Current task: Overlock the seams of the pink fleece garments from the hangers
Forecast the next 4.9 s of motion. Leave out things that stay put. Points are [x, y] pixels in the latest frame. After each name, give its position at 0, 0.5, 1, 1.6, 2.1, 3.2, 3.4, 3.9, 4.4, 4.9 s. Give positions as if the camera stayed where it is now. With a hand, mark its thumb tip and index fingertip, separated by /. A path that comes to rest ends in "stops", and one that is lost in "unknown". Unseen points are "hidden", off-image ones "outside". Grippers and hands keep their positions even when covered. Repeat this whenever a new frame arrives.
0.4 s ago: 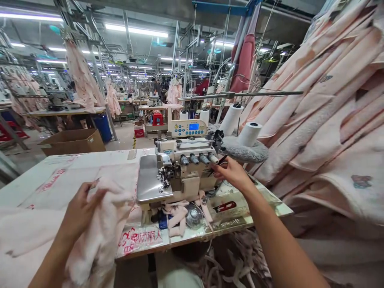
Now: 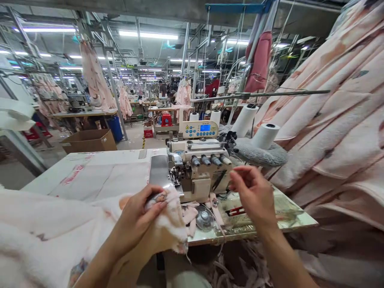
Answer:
metal tweezers: [226, 171] [218, 178] stops
pink fleece garment: [78, 236] [76, 227] [96, 216] [102, 215] [105, 215] [95, 217] [98, 216] [100, 217] [102, 218] [103, 222]
left hand: [162, 200]/[163, 196] [168, 187]/[171, 185] [171, 189]/[173, 190] [169, 185]/[172, 187] [169, 186]/[171, 189] [169, 183]/[170, 187] [170, 181]/[170, 185] [168, 180]/[167, 181] [165, 215]/[179, 199] [157, 203]/[174, 187]
right hand: [227, 173]/[229, 171] [180, 200]/[179, 193] [182, 205]/[175, 189] [182, 200]/[178, 191] [183, 199]/[177, 190] [185, 198]/[177, 190] [184, 194]/[181, 189] [188, 210]/[180, 210] [192, 211]/[185, 209] [188, 199]/[184, 198]

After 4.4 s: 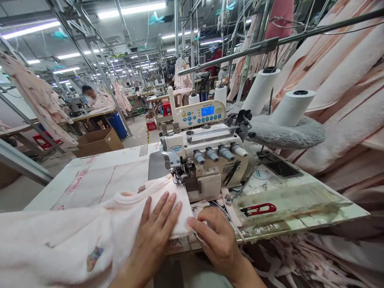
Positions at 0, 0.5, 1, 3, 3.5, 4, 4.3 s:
pink fleece garment: [93, 240] [96, 243] [89, 244] [19, 70] stops
left hand: [168, 228]/[183, 207] [156, 214]/[175, 192] [163, 181]/[171, 174] unknown
right hand: [199, 224]/[189, 222] [193, 208]/[188, 206] [193, 196]/[188, 192] unknown

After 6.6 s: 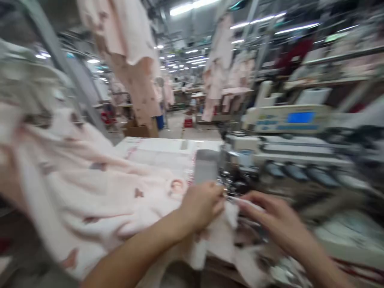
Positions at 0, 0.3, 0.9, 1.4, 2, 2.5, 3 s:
pink fleece garment: [105, 196] [144, 189] [161, 196] [157, 197] [160, 198] [161, 203] [162, 203]
left hand: [226, 201]/[226, 205] [222, 190]/[224, 193] [224, 187]/[224, 191] [226, 181]/[224, 186] [224, 179]/[223, 182] [236, 236]/[244, 232] [241, 240]/[250, 239]

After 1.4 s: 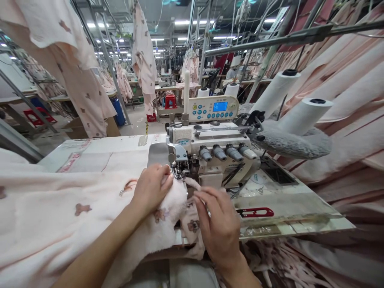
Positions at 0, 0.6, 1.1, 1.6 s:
left hand: [170, 174]/[169, 179] [168, 172]/[168, 175] [175, 227]/[182, 219] [177, 231]/[185, 226]
right hand: [196, 195]/[190, 193] [183, 204]/[185, 211] [183, 226]/[181, 226] [197, 218]/[190, 207]

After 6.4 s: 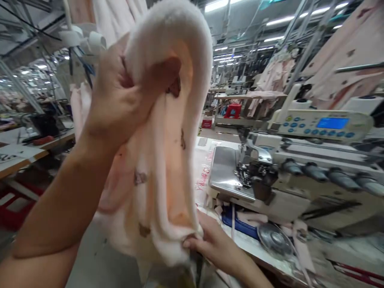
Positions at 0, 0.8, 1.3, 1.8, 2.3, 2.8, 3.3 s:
pink fleece garment: [159, 152] [160, 173] [175, 171] [174, 173] [185, 173] [186, 176] [182, 170]
left hand: [176, 55]/[167, 59] [243, 186]/[239, 187] [240, 178]/[239, 182] [241, 175]/[238, 178] [242, 204]/[249, 198] [244, 217]/[256, 216] [239, 177]/[238, 171]
right hand: [186, 235]/[177, 217] [259, 187]/[252, 188] [262, 182]/[259, 187] [243, 204]/[243, 207] [258, 206]/[248, 212] [256, 215]/[249, 228] [273, 218]/[261, 216]

